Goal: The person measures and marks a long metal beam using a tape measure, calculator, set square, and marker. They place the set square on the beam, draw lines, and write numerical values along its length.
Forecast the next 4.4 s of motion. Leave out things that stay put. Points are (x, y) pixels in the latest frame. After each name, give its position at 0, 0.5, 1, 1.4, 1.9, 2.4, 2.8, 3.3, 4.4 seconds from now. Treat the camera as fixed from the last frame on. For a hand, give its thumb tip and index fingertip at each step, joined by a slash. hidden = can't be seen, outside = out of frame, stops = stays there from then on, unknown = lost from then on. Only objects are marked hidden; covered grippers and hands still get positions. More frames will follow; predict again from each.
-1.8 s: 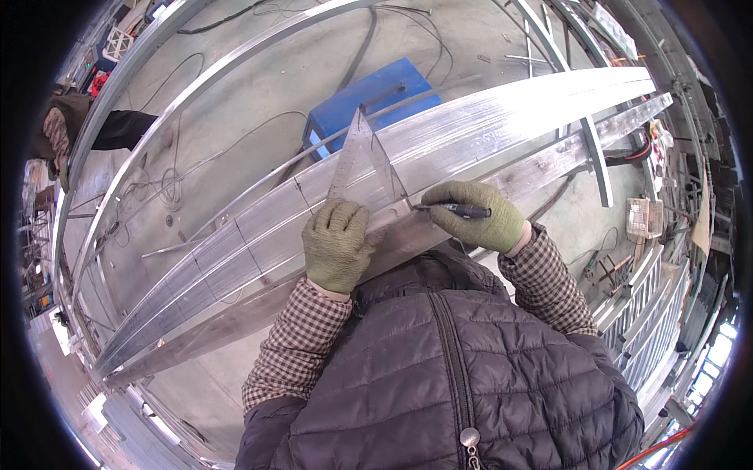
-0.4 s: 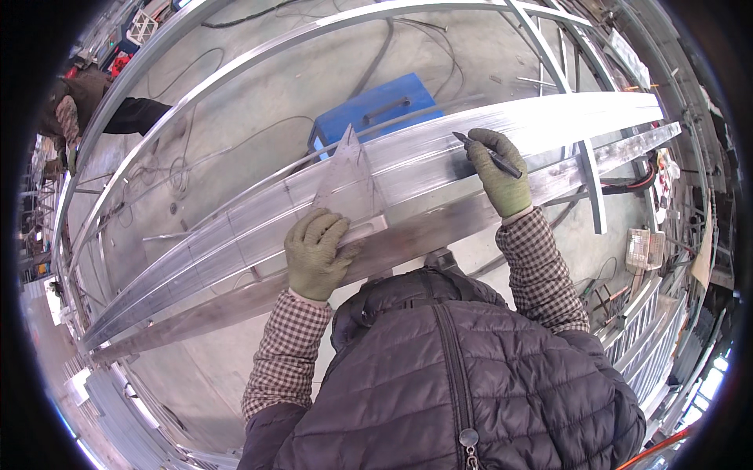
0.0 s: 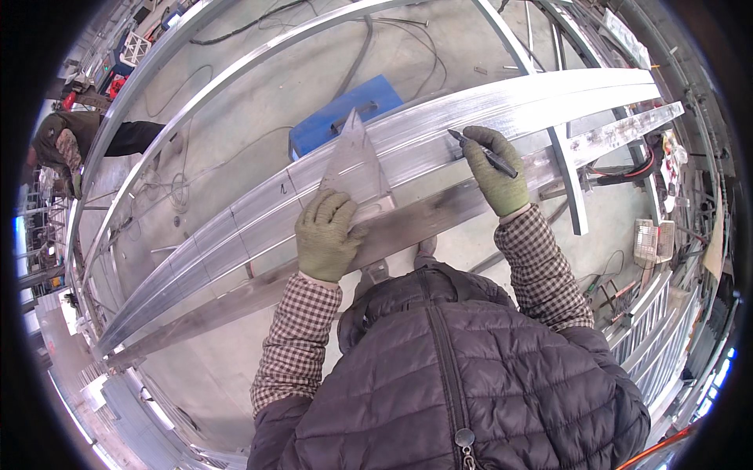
metal triangular set square: (355, 173) (341, 173) (348, 172) (350, 170) (352, 169) (362, 162) (409, 145) stops
black marker pen: (484, 154) (463, 156) (408, 157) (398, 147) (416, 173) (474, 152) (482, 134) (474, 135) (461, 127)
left hand: (369, 225)/(352, 204) (357, 223)/(343, 203) (356, 232)/(349, 202) (364, 228)/(352, 202) (366, 224)/(353, 201) (377, 222)/(365, 193) (421, 204)/(412, 175) stops
right hand: (464, 145)/(465, 132) (441, 151)/(440, 137) (387, 156)/(385, 141) (377, 147)/(378, 133) (393, 178)/(391, 167) (452, 149)/(450, 137) (464, 129)/(458, 120) (454, 131)/(448, 121) (442, 128)/(439, 119)

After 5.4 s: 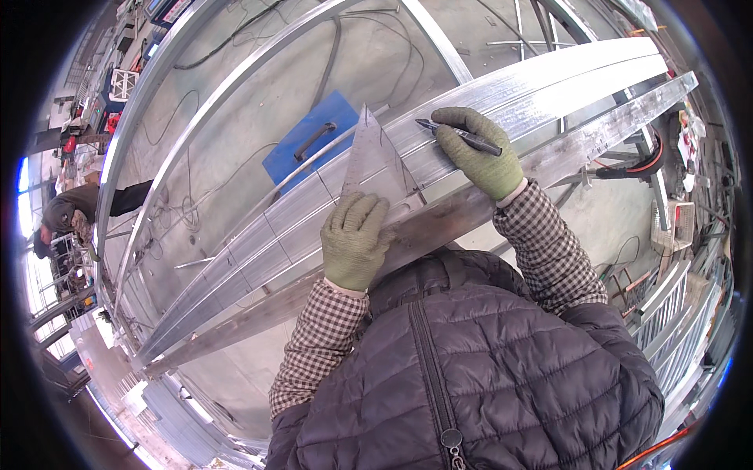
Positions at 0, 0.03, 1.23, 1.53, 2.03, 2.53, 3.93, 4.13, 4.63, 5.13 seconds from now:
metal triangular set square: (376, 169) (377, 169) (383, 165) (385, 164) (382, 167) (440, 131) (446, 124) (442, 127) (497, 101) (502, 106)
black marker pen: (460, 136) (458, 137) (430, 124) (435, 134) (508, 180) (526, 123) (524, 144) (552, 165) (598, 130) (572, 88)
left hand: (396, 226)/(385, 203) (396, 227)/(385, 204) (399, 226)/(389, 200) (404, 223)/(391, 202) (403, 220)/(391, 200) (456, 187)/(450, 164) (463, 183)/(452, 161) (458, 184)/(446, 163) (507, 152)/(499, 128) (515, 161)/(508, 135)
right hand: (437, 131)/(434, 117) (436, 132)/(433, 117) (405, 126)/(407, 114) (410, 139)/(410, 128) (485, 180)/(479, 167) (507, 118)/(500, 104) (504, 149)/(496, 136) (535, 168)/(525, 156) (585, 131)/(574, 119) (558, 90)/(546, 79)

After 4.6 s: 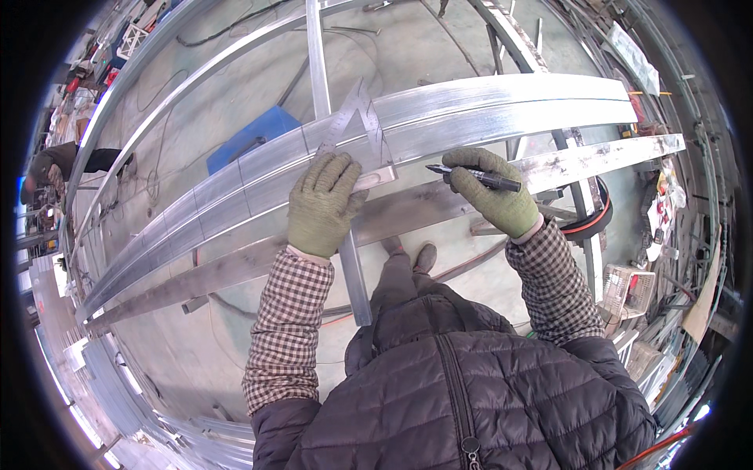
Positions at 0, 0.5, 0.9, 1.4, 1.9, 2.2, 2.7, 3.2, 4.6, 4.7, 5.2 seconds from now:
metal triangular set square: (356, 139) (365, 144) (366, 145) (363, 147) (369, 141) (423, 127) (425, 125) (427, 124) (431, 124) stops
black marker pen: (475, 177) (448, 126) (421, 110) (425, 129) (492, 128) (508, 124) (496, 93) (485, 91) (482, 103) (480, 103) (510, 155)
left hand: (360, 193)/(351, 167) (366, 203)/(359, 175) (367, 211)/(361, 174) (361, 215)/(360, 174) (378, 204)/(369, 168) (427, 187)/(420, 156) (433, 183)/(421, 158) (434, 181)/(422, 158) (438, 182)/(429, 157) (440, 181)/(429, 157) (445, 183)/(431, 156)
right hand: (451, 176)/(444, 162) (425, 127)/(419, 115) (398, 111)/(395, 96) (405, 134)/(396, 118) (469, 130)/(460, 119) (489, 121)/(480, 110) (479, 84)/(475, 68) (470, 81)/(466, 68) (466, 95)/(462, 88) (464, 96)/(460, 89) (490, 150)/(485, 139)

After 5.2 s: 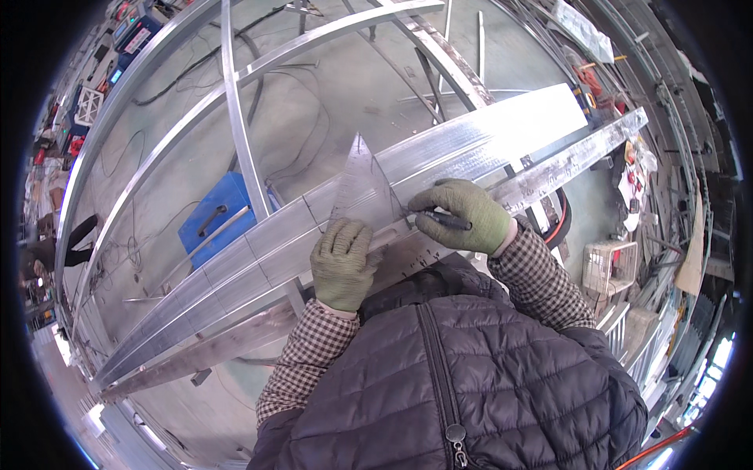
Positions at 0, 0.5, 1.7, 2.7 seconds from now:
metal triangular set square: (365, 194) (397, 173) (425, 162) (422, 163)
black marker pen: (440, 219) (492, 163) (479, 141) (486, 170)
left hand: (385, 251)/(368, 229) (415, 231)/(408, 207) (441, 222)/(434, 196) (439, 219)/(430, 196)
right hand: (420, 219)/(414, 207) (473, 163)/(466, 152) (463, 137)/(457, 128) (471, 171)/(463, 161)

